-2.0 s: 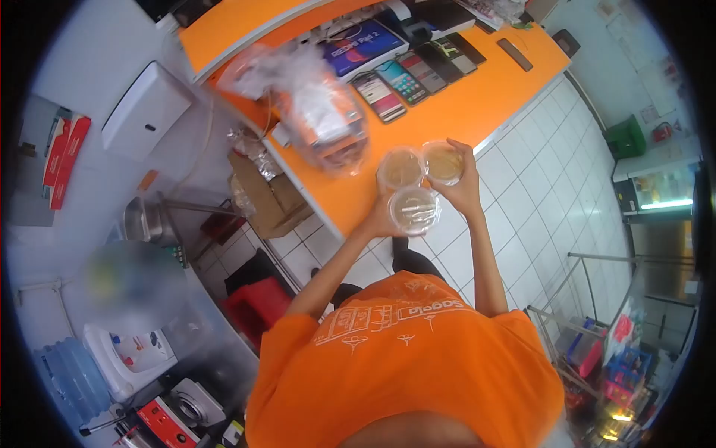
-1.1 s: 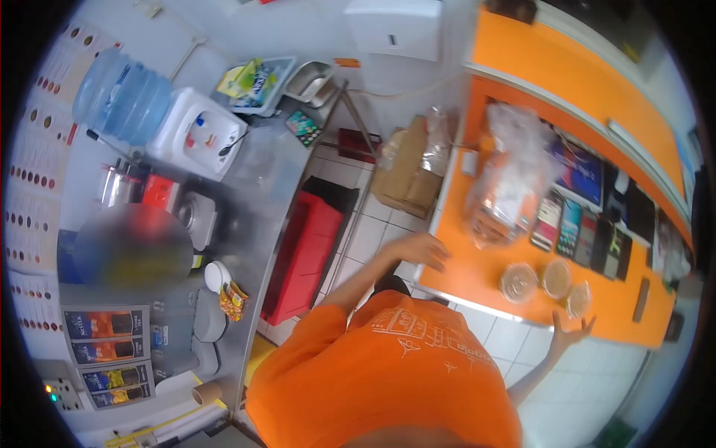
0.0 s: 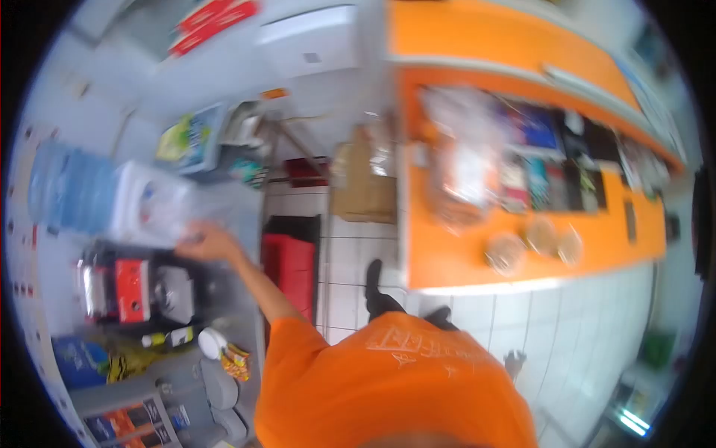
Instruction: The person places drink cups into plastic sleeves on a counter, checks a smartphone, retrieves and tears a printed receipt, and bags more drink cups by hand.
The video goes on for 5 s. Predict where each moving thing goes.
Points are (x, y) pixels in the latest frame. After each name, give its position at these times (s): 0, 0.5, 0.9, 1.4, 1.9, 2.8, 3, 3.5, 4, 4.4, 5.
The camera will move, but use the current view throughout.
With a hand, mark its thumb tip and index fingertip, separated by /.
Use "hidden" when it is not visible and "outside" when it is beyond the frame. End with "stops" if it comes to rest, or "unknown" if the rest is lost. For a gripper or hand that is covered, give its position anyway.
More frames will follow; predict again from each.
clear plastic cup sleeve: (213, 213) (666, 315) (633, 246) (641, 230) (658, 228) (643, 233) (628, 236) (619, 232) (622, 226) (616, 227) (627, 220)
left hand: (188, 223)/(182, 235) (629, 273)/(625, 268) (617, 230)/(608, 228) (615, 212)/(611, 204) (636, 198)/(630, 190) (621, 232)/(615, 225) (602, 246)/(598, 235) (597, 259)/(598, 238) (594, 239)/(591, 232) (584, 238)/(583, 222) (600, 225)/(596, 229)
right hand: (512, 349)/(518, 350) (609, 305)/(613, 299) (642, 235)/(648, 223) (637, 216)/(638, 199) (644, 228)/(646, 217) (640, 221)/(642, 205) (626, 209)/(626, 192) (601, 188)/(599, 172) (617, 189)/(617, 174) (602, 192)/(599, 173) (619, 198)/(622, 182)

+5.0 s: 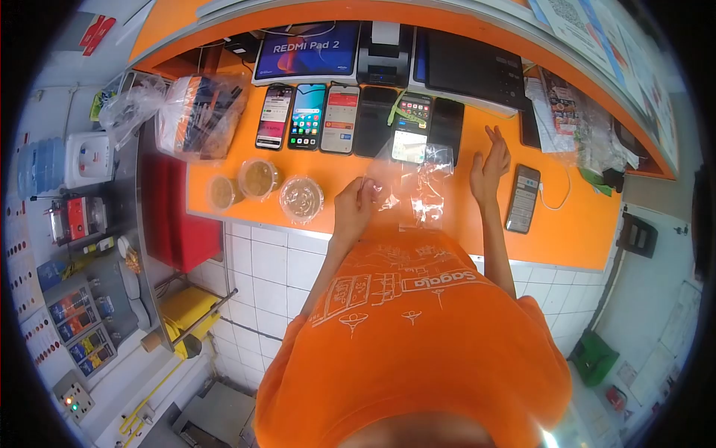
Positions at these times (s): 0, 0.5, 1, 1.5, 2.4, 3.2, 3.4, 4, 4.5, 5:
clear plastic cup sleeve: (403, 190) (380, 198) (366, 192) (412, 214) (390, 216) (377, 236) (378, 247) (361, 250) (364, 233) (358, 212)
clear plastic cup sleeve: hidden hidden hidden hidden hidden hidden hidden (409, 195) (498, 186) (496, 182)
left hand: (373, 184)/(376, 187) (361, 190)/(369, 177) (363, 176)/(316, 165) (377, 212)/(341, 208) (381, 209)/(391, 203) (364, 221)/(368, 216) (362, 229)/(368, 229) (355, 221)/(363, 226) (373, 244)/(377, 249) (375, 224)/(378, 214)
right hand: (475, 153)/(487, 129) (402, 223)/(412, 171) (438, 230)/(443, 178) (420, 221)/(434, 191) (392, 218)/(393, 186) (379, 222)/(377, 186) (377, 229)/(367, 190) (400, 206)/(406, 175) (475, 180)/(487, 172) (436, 117)/(428, 89)

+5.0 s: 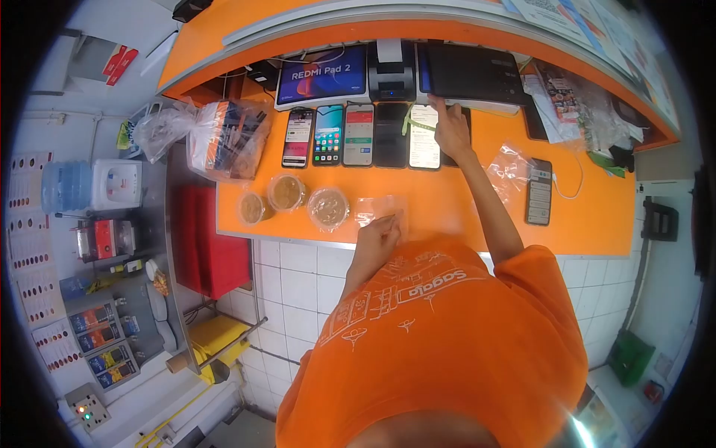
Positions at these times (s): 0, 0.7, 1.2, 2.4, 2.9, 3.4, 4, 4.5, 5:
clear plastic cup sleeve: (381, 214) (406, 216) (393, 210) (401, 202) (407, 205) (415, 206) (420, 200) (422, 184) (410, 177)
left hand: (398, 223)/(401, 215) (398, 214)/(398, 226) (401, 219)/(406, 215) (408, 205)/(412, 209) (404, 213)/(401, 209) (411, 209)/(407, 205) (426, 203)/(418, 195) (412, 186)/(404, 182) (383, 176)/(374, 180)
right hand: (445, 123)/(433, 97) (451, 146)/(448, 123) (459, 140)/(457, 112) (423, 206)/(429, 181) (428, 205)/(432, 182) (424, 201)/(425, 180) (433, 198)/(435, 178) (433, 188)/(444, 160) (439, 172)/(453, 156)

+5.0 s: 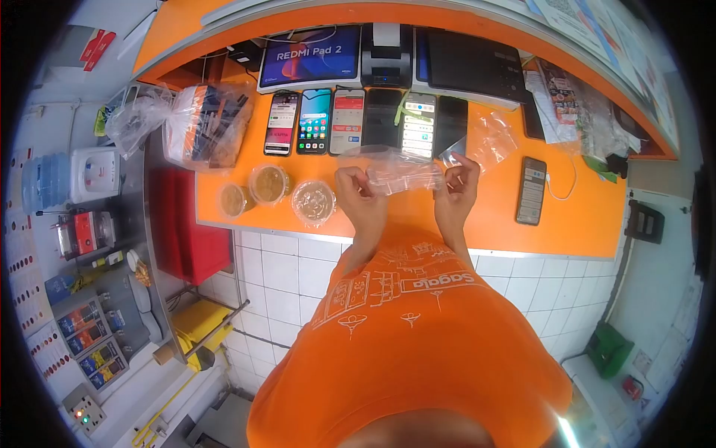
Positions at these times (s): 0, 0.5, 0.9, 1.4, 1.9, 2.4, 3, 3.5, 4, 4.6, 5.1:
sealed plastic cup of tea: (314, 200) (314, 200) (314, 200) (314, 200) (314, 200) (314, 200) (314, 200) (314, 200) (311, 204) (381, 208) (374, 225)
clear plastic cup sleeve: (404, 176) (418, 178) (414, 170) (410, 197) (402, 203) (412, 221) (410, 206) (402, 203) (376, 257) (368, 247) (369, 242)
left hand: (375, 173)/(365, 177) (405, 186)/(397, 169) (387, 177)/(380, 163) (397, 197)/(386, 193) (386, 206)/(386, 188) (405, 234)/(400, 212) (388, 212)/(388, 204) (365, 198)/(375, 195) (353, 247)/(362, 243) (342, 225)/(354, 210) (350, 223)/(331, 199)
right hand: (435, 171)/(451, 156) (427, 163)/(418, 146) (441, 161)/(452, 141) (431, 186)/(443, 168) (442, 160)/(439, 132) (439, 126)/(440, 103) (427, 157)/(420, 133) (422, 193)/(441, 159) (316, 225)/(295, 190) (377, 222)/(389, 176) (363, 248)/(369, 201)

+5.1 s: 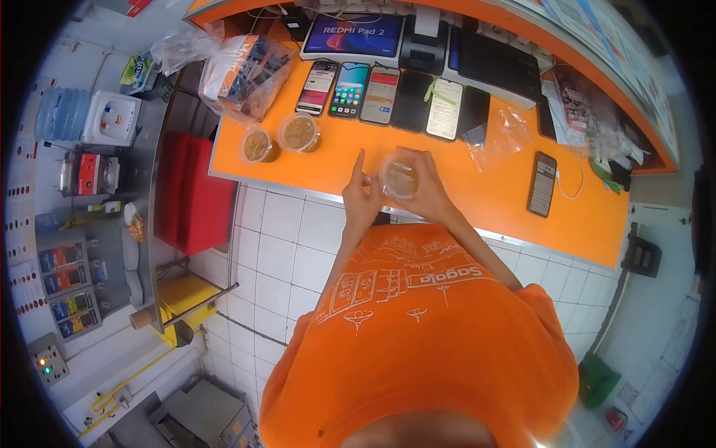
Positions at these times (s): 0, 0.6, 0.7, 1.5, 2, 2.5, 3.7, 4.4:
sealed plastic cup of tea: (401, 177) (401, 203) (404, 200) (402, 179) (402, 176) (402, 176) (403, 175) (398, 177)
clear plastic cup sleeve: (390, 198) (396, 200) (399, 194) (404, 175) (407, 170) (406, 171) (406, 170) (398, 174)
left hand: (375, 177)/(360, 151) (391, 190)/(346, 155) (390, 192)/(345, 154) (389, 170)/(385, 144) (394, 173)/(396, 148) (395, 174)/(398, 152) (395, 174)/(399, 150) (384, 167)/(382, 142)
right hand: (388, 196)/(401, 149) (402, 206)/(412, 170) (401, 202)/(415, 169) (450, 135)/(452, 118) (458, 99)/(465, 82) (466, 112)/(468, 90) (465, 102)/(464, 81) (457, 108)/(455, 89)

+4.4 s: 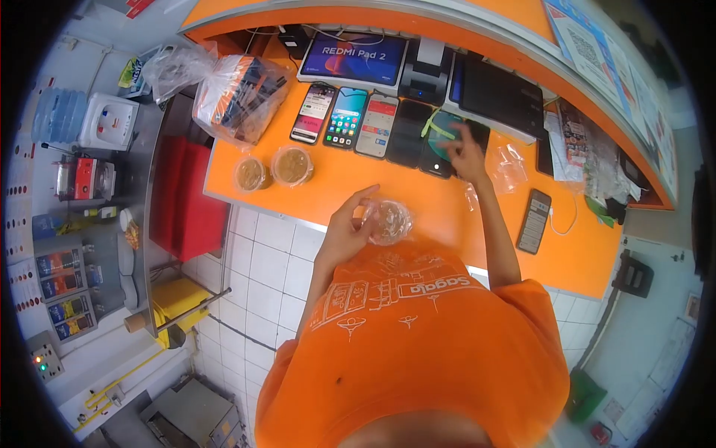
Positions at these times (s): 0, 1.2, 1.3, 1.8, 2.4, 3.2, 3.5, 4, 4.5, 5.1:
sealed plastic cup of tea: (388, 222) (362, 193) (360, 191) (376, 192) (380, 200) (345, 207) (346, 205) (346, 205) (339, 200) (420, 213)
clear plastic cup sleeve: (388, 222) (356, 198) (354, 195) (375, 190) (371, 199) (337, 210) (341, 209) (334, 205) (336, 200) (427, 212)
left hand: (375, 215)/(375, 188) (332, 201)/(326, 189) (339, 199)/(335, 182) (383, 206)/(367, 171) (356, 188)/(358, 173) (321, 211)/(329, 174) (65, 336)/(53, 335) (304, 192)/(291, 139) (327, 194)/(321, 184) (426, 205)/(425, 171)
right hand: (454, 146)/(455, 126) (358, 203)/(380, 182) (373, 196)/(383, 173) (377, 203)/(372, 188) (403, 197)/(403, 168) (389, 217)/(385, 196) (371, 223)/(367, 201) (370, 202)/(379, 173) (390, 223)/(402, 201) (459, 202)/(484, 182)

